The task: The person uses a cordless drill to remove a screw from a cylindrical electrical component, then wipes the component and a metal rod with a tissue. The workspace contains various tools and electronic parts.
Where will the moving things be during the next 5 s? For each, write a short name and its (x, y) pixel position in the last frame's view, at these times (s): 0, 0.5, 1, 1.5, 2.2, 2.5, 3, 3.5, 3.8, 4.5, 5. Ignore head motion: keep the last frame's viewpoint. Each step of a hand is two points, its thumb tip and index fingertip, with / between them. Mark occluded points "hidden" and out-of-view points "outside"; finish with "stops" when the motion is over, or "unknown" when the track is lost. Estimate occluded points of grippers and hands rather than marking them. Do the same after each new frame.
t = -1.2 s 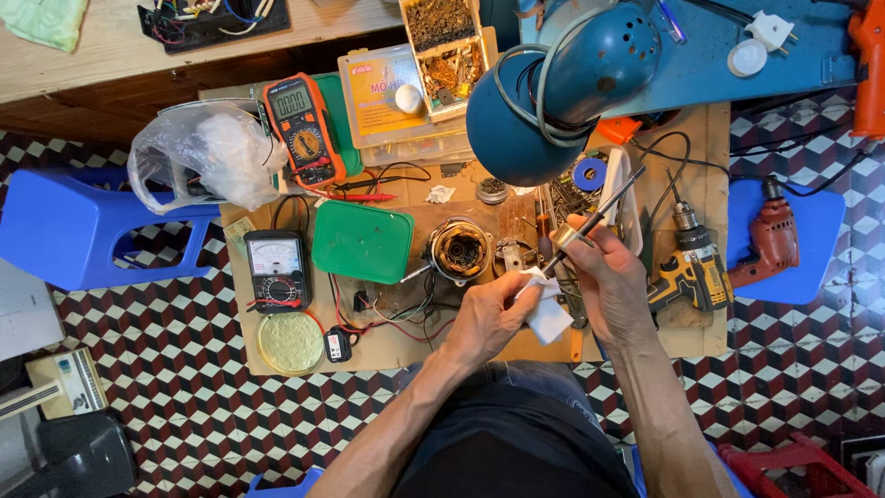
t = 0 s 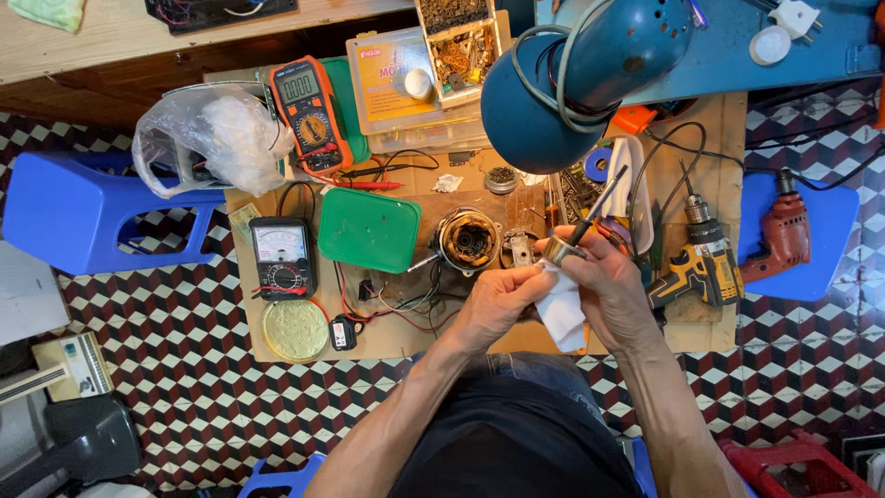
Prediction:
metal motor rotor with long shaft: (560, 252) (576, 253) (567, 219) (569, 215) (571, 209) (583, 206) (602, 208) (594, 218) (590, 219) (587, 226) (567, 302)
white tissue: (559, 307) (566, 315) (571, 273) (566, 271) (529, 239) (491, 224) (532, 273) (544, 267) (535, 269) (479, 285) (468, 336)
left hand: (545, 276)/(561, 283) (553, 277)/(569, 291) (544, 256)/(565, 260) (530, 270)/(556, 260) (498, 233)/(516, 225) (464, 222)/(473, 212) (535, 257)/(545, 247) (553, 246)/(557, 235) (547, 247)/(552, 233) (472, 255)/(496, 255) (473, 300)/(487, 298)
right hand: (574, 261)/(561, 233) (593, 258)/(568, 233) (583, 225)/(572, 200) (588, 218)/(570, 195) (581, 213)/(569, 193) (590, 206)/(582, 194) (606, 213)/(604, 190) (594, 232)/(595, 195) (591, 234)/(593, 196) (604, 228)/(589, 215) (562, 307)/(560, 290)

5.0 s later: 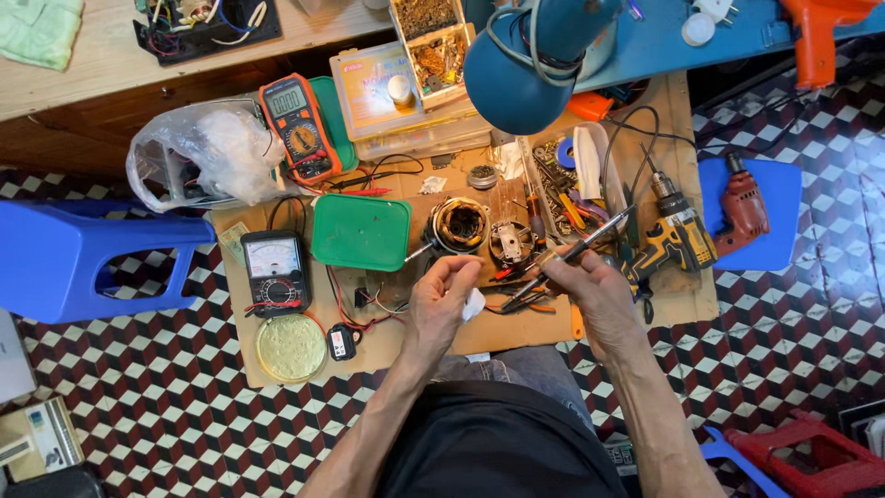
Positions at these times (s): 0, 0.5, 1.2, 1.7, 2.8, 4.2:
metal motor rotor with long shaft: (557, 261) (535, 308) (530, 308) (528, 307) (509, 270) (541, 283)
white tissue: (472, 303) (503, 330) (491, 318) (486, 318) (475, 318) (483, 362)
left hand: (472, 267)/(484, 267) (524, 303)/(529, 283) (529, 315)/(528, 294) (526, 316)/(522, 292) (474, 266)/(495, 258) (501, 323)/(515, 300)
right hand: (554, 263)/(549, 254) (517, 332)/(537, 296) (514, 331)/(537, 292) (512, 328)/(535, 293) (543, 318)/(560, 277) (568, 294)/(551, 284)

